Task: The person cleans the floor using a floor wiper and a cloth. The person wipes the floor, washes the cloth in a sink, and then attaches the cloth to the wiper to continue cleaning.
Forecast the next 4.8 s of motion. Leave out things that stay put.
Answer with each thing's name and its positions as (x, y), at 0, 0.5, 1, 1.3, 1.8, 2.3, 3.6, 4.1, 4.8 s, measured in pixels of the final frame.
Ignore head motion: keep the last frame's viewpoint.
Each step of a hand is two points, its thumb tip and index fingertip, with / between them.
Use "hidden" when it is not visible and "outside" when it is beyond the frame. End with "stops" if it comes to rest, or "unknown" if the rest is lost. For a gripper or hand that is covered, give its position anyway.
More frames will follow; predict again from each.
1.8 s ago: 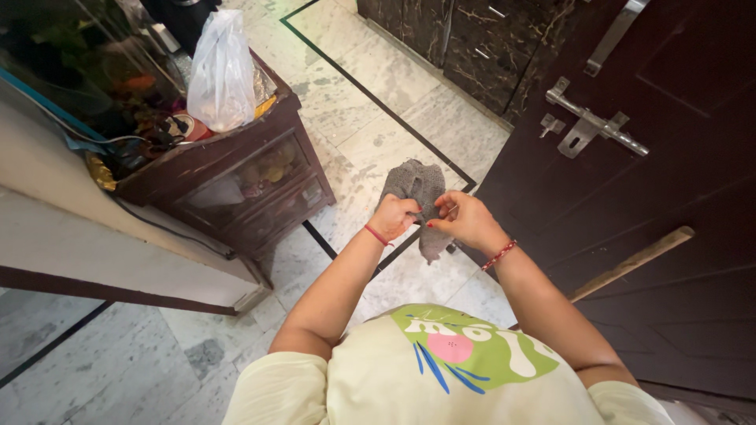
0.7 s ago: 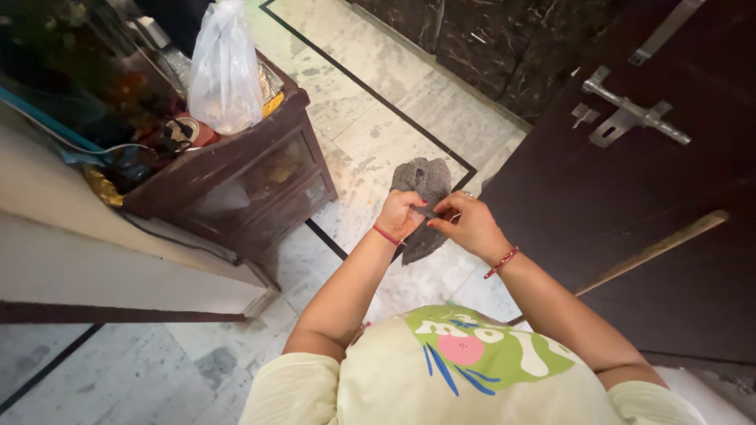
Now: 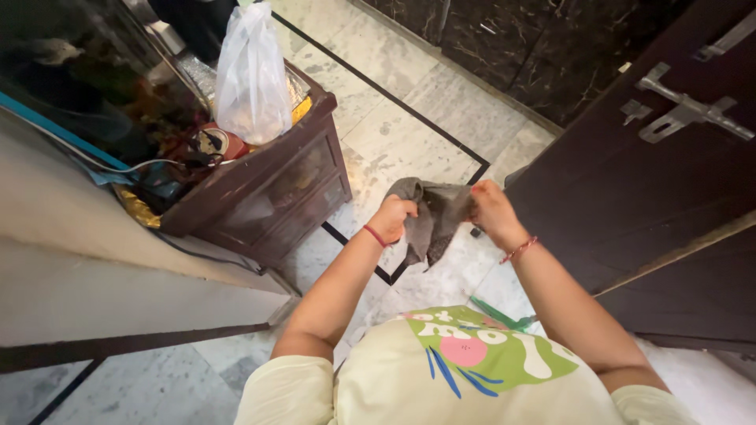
grey-brown cleaning cloth: (435, 215) (420, 210) (477, 193) (519, 195) (535, 216) (534, 222) (526, 246) (526, 219) (539, 225)
left hand: (419, 211)/(420, 209) (402, 211)/(400, 195) (375, 187)/(376, 180) (400, 198)/(402, 181) (431, 147)/(428, 141) (425, 155)/(432, 128) (460, 121)/(473, 119) (426, 120)/(431, 117) (421, 155)/(423, 137)
right hand: (470, 192)/(466, 195) (482, 172)/(473, 176) (609, 152)/(600, 153) (656, 178)/(648, 169) (715, 194)/(682, 190) (672, 227)/(665, 224) (636, 282)/(629, 275) (667, 255)/(664, 263) (743, 234)/(738, 223)

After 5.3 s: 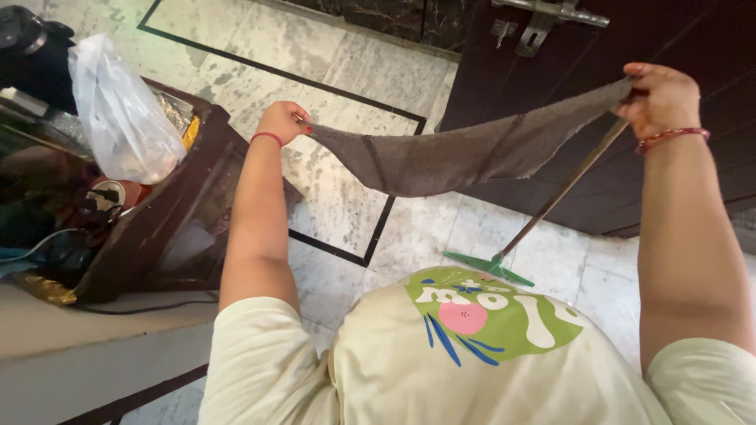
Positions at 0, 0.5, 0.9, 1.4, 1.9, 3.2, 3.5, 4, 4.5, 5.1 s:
grey-brown cleaning cloth: (455, 157) (454, 164) (449, 175) (445, 167) (436, 207) (414, 215) (355, 240) (357, 218) (310, 209) (289, 258)
green floor wiper with wooden handle: (572, 179) (572, 179) (572, 179) (572, 179) (572, 179) (590, 173) (607, 198) (568, 197) (551, 226) (528, 208)
left hand: (306, 134)/(306, 125) (314, 130)/(310, 115) (309, 128)/(305, 117) (312, 126)/(307, 123) (353, 205)/(341, 187) (413, 189)/(413, 195) (369, 208)/(363, 213) (328, 216)/(315, 205) (290, 213)/(271, 190) (272, 237)/(252, 216)
right hand: (639, 79)/(631, 70) (586, 127)/(587, 101) (587, 124)/(586, 108) (587, 127)/(588, 126) (521, 178)/(526, 177) (587, 155)/(590, 142) (605, 210)/(601, 207) (577, 196)/(573, 189) (540, 235)/(542, 225) (506, 214)/(507, 211)

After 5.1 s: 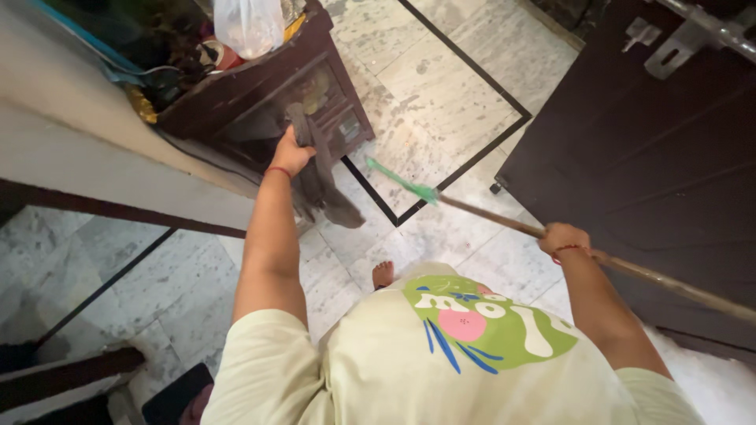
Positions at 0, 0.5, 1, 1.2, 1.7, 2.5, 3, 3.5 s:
grey-brown cleaning cloth: (319, 175) (325, 176) (316, 176) (316, 174) (319, 150) (353, 44) outside outside
green floor wiper with wooden handle: (565, 243) (545, 235) (540, 246) (533, 243) (504, 240) (480, 219) (482, 194) (460, 171)
left hand: (314, 149)/(306, 123) (307, 147)/(299, 131) (303, 143)/(294, 131) (300, 132)/(293, 124) (316, 98)/(312, 89) (297, 72)/(311, 52) (419, 60)/(428, 54) (476, 36)/(488, 41)
right hand: (544, 242)/(548, 240) (529, 236)/(538, 224) (518, 246)/(525, 235) (511, 246)/(516, 235) (484, 239)/(487, 228) (466, 216)/(472, 204) (474, 185)/(491, 172) (467, 178)/(479, 179)

